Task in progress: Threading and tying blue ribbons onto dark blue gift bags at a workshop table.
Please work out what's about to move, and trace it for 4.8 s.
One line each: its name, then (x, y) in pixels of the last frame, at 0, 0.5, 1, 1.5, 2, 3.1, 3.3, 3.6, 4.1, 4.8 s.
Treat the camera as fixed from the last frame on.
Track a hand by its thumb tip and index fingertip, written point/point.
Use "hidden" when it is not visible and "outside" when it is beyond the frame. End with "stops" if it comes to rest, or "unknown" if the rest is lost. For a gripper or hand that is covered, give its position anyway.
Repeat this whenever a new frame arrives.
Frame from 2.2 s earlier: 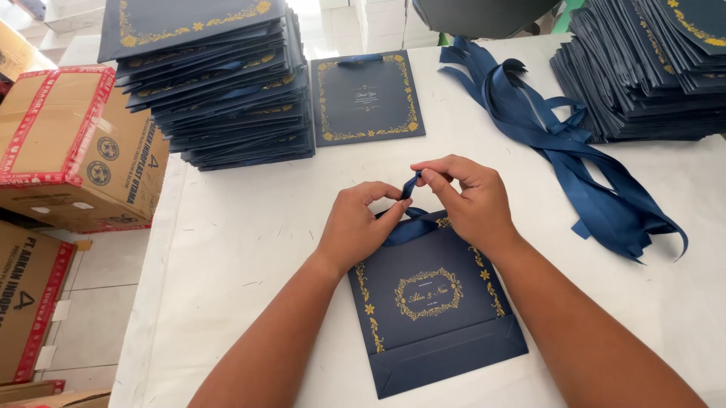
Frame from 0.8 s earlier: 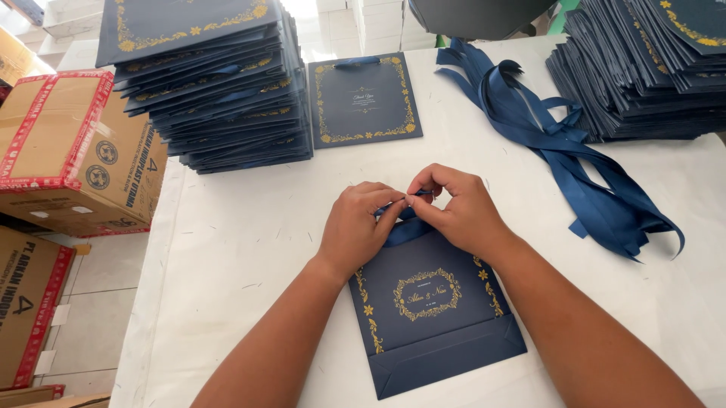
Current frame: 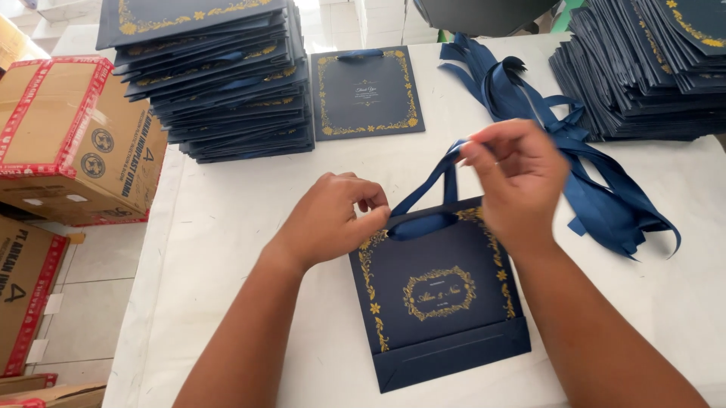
navy gift bag with gold border and ribbon handles: (440, 295) (528, 325) (534, 383) (524, 364) (524, 308) (448, 259) (465, 215) (476, 194) (369, 62) (358, 93)
left hand: (389, 211)/(387, 221) (447, 362)/(443, 370) outside (465, 398)/(467, 402) (447, 340)/(480, 336) (402, 242)/(403, 232) (395, 228)/(395, 216) (408, 205)/(406, 196) (421, 223)/(424, 230) (422, 234)/(420, 244)

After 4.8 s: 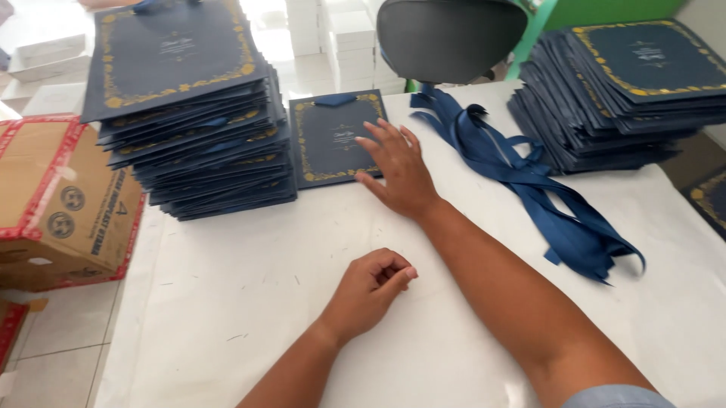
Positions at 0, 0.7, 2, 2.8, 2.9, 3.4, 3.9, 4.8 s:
navy gift bag with gold border: (649, 57) (651, 78) (382, 319) (410, 354) stops
blue satin ribbon: hidden hidden hidden (516, 174) (508, 182) (540, 178) (445, 271) (358, 220)
left hand: (411, 270)/(410, 280) (416, 275)/(415, 283) (415, 341)/(424, 279) (386, 262)/(380, 233) (357, 242)/(348, 238) (371, 246)/(354, 241) (430, 283)/(431, 267) (341, 218)/(362, 237)
right hand: (360, 173)/(361, 141) (650, 136)/(653, 85) (503, 188)/(512, 164) (519, 177)/(532, 178) (505, 187)/(529, 191) (573, 171)/(554, 161) (430, 242)/(431, 228) outside/(330, 402)

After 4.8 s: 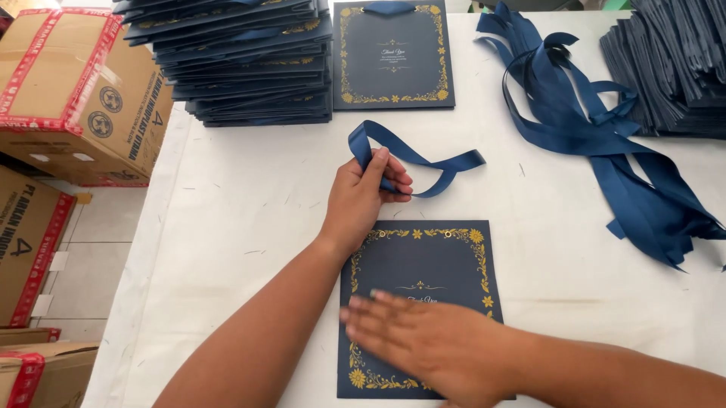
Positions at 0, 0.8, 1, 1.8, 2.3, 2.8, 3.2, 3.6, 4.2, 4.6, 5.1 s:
navy gift bag with gold border: (420, 306) (437, 297) (435, 294) (449, 305) stops
blue satin ribbon: (403, 153) (406, 156) (403, 152) (403, 175) (401, 173) (441, 188) (431, 168) (566, 182) (540, 176) (536, 198) (558, 192)
left hand: (384, 148)/(404, 174) (389, 154)/(406, 179) (388, 151)/(405, 177) (378, 160)/(415, 172) (380, 160)/(414, 175) (447, 202)/(494, 187) (362, 140)/(404, 148) (364, 140)/(406, 135) (410, 188)/(435, 166) (436, 195)/(435, 191) (466, 214)/(462, 208)
right hand: outside/(345, 339) (398, 377)/(369, 281) (394, 393)/(384, 272) (411, 342)/(399, 277) (418, 364)/(426, 350) (446, 227)/(454, 203) (522, 184)/(522, 211) (660, 180)/(673, 184) (455, 203)/(455, 198) (484, 200)/(492, 205) (473, 207)/(466, 190)

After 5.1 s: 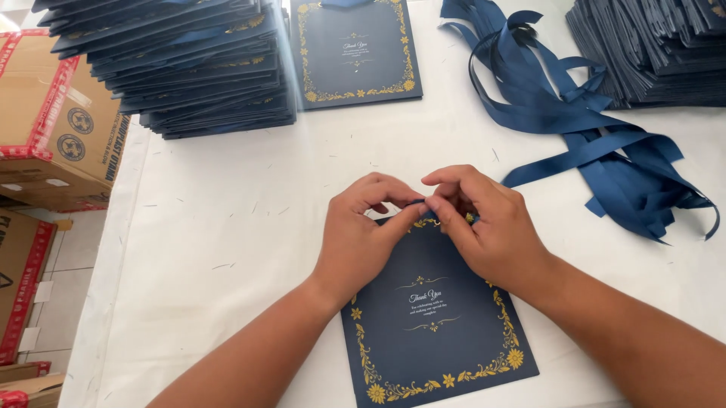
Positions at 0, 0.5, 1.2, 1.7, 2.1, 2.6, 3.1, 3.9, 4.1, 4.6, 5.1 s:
blue satin ribbon: (516, 177) (525, 179) (525, 177) (523, 184) (525, 188) (529, 191) (526, 193) (532, 189) (528, 192) (514, 195) (507, 197)
left hand: (426, 208)/(422, 202) (420, 203)/(420, 196) (422, 205)/(418, 182) (419, 206)/(418, 196) (420, 205)/(421, 198) (420, 215)/(421, 207) (419, 210)/(418, 205) (428, 244)/(426, 197) (418, 248)/(418, 207) (396, 237)/(401, 222) (400, 237)/(403, 219)
right hand: (434, 200)/(425, 183) (455, 195)/(433, 184) (434, 198)/(427, 189) (432, 200)/(424, 199) (432, 203)/(430, 202) (430, 209)/(426, 204) (429, 205)/(425, 207) (443, 196)/(444, 198) (436, 207)/(437, 208) (424, 220)/(429, 223) (418, 224)/(426, 228)

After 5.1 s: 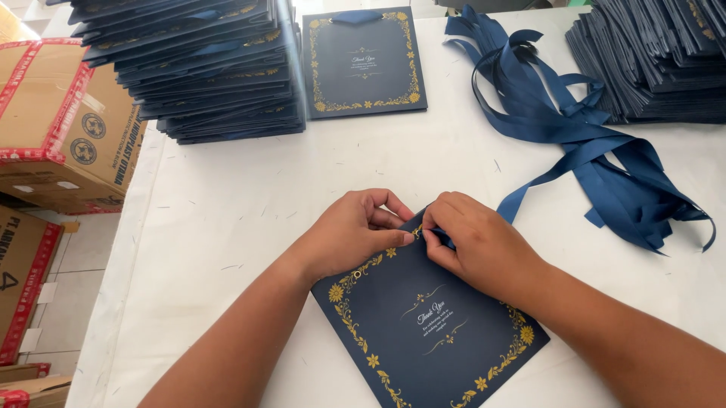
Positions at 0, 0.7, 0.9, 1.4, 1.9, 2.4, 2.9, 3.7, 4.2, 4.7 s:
blue satin ribbon: (510, 205) (509, 207) (510, 205) (509, 209) (508, 209) (509, 208) (506, 210) (514, 213) (458, 221) (372, 173)
left hand: (407, 242)/(409, 225) (409, 237)/(412, 222) (393, 226)/(416, 224) (411, 234)/(417, 222) (411, 232)/(415, 221) (411, 239)/(412, 217) (384, 211)/(385, 192) (372, 200)/(376, 187) (442, 261)/(425, 221) (343, 159)/(376, 176)
right hand: (423, 231)/(432, 234) (421, 234)/(428, 236) (426, 233)/(430, 234) (425, 237)/(431, 239) (425, 239)/(432, 239) (420, 246)/(427, 241) (423, 254)/(421, 231) (419, 265)/(410, 219) (475, 207)/(462, 201) (412, 271)/(407, 210)

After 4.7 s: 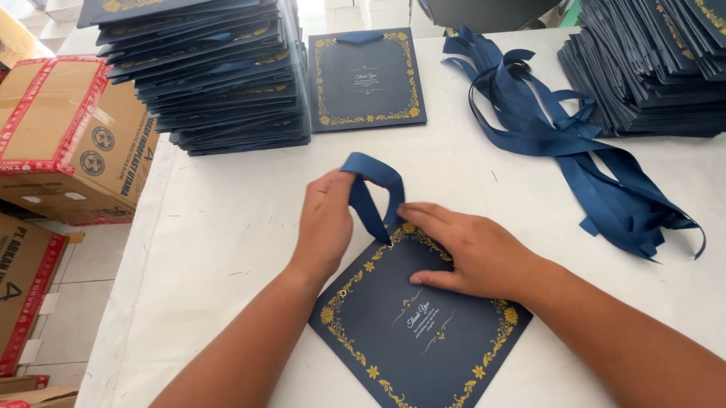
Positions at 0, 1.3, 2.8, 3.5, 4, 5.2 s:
navy gift bag with gold border: (421, 316) (486, 331) stops
blue satin ribbon: (374, 181) (444, 216) (438, 220) (442, 224) (435, 225) (448, 273)
left hand: (347, 169)/(378, 185) (426, 212)/(435, 208) (422, 227)/(430, 221) (428, 225)/(432, 219) (426, 221)/(429, 216) (414, 266)/(406, 260)
right hand: (413, 276)/(408, 217) (451, 214)/(447, 203) (444, 226)/(444, 229) (440, 220)/(438, 219) (441, 221)/(435, 223) (434, 264)/(442, 267)

